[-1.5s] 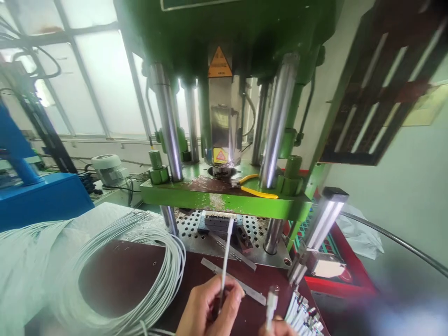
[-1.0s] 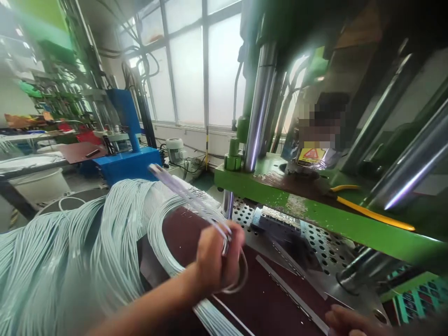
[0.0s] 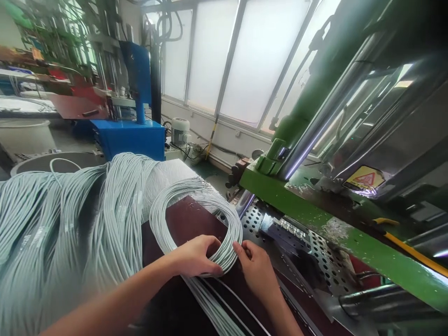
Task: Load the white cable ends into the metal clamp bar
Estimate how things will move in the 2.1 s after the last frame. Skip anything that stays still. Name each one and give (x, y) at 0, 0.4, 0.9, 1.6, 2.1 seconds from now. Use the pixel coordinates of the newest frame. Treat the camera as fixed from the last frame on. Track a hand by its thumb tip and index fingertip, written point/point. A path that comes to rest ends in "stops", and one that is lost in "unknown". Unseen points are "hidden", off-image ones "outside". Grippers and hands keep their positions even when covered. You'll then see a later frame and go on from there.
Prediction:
bunch of white cables with molded plugs: (218, 269) (216, 272) (223, 283) (264, 328) outside
left hand: (222, 273)/(223, 249) (226, 263)/(227, 251) (227, 254)/(224, 252) (229, 335)/(244, 325) (232, 320)/(240, 323)
right hand: (236, 240)/(239, 258) (229, 287)/(227, 298) (243, 302)/(249, 319) outside outside

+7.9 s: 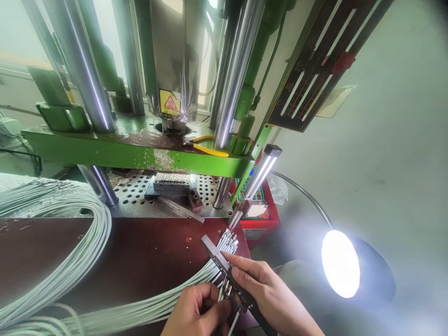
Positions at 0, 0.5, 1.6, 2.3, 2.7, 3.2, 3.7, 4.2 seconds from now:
bunch of white cables with bare metal ends: (226, 299) (225, 300) (226, 299) (223, 301) (226, 308) (226, 304) stops
left hand: (239, 297)/(221, 319) (231, 299)/(229, 322) (228, 281)/(219, 312) (224, 284)/(210, 305) (231, 292)/(217, 317) (229, 286)/(223, 303) (224, 286)/(223, 313) (222, 273)/(223, 289)
right hand: (231, 266)/(219, 254) (229, 268)/(218, 254) (235, 265)/(220, 252) (230, 273)/(216, 257) (233, 280)/(218, 264) (231, 273)/(217, 262) (237, 269)/(224, 249) (241, 266)/(228, 248)

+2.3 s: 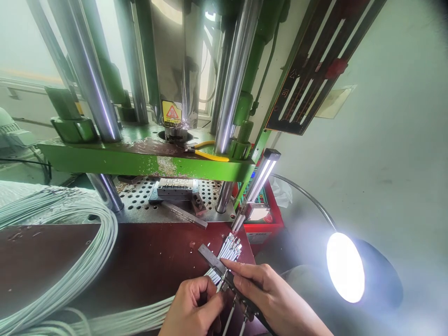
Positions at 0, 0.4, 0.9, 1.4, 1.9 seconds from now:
metal clamp bar: (229, 279) (229, 285) (231, 281) (235, 276) (240, 276)
left hand: (228, 289)/(214, 310) (235, 296)/(222, 322) (232, 290)/(228, 307) (228, 290)/(228, 318) (225, 277)/(227, 293)
right hand: (233, 276)/(219, 261) (236, 283)/(222, 268) (234, 276)/(220, 266) (241, 273)/(228, 253) (244, 270)/(232, 251)

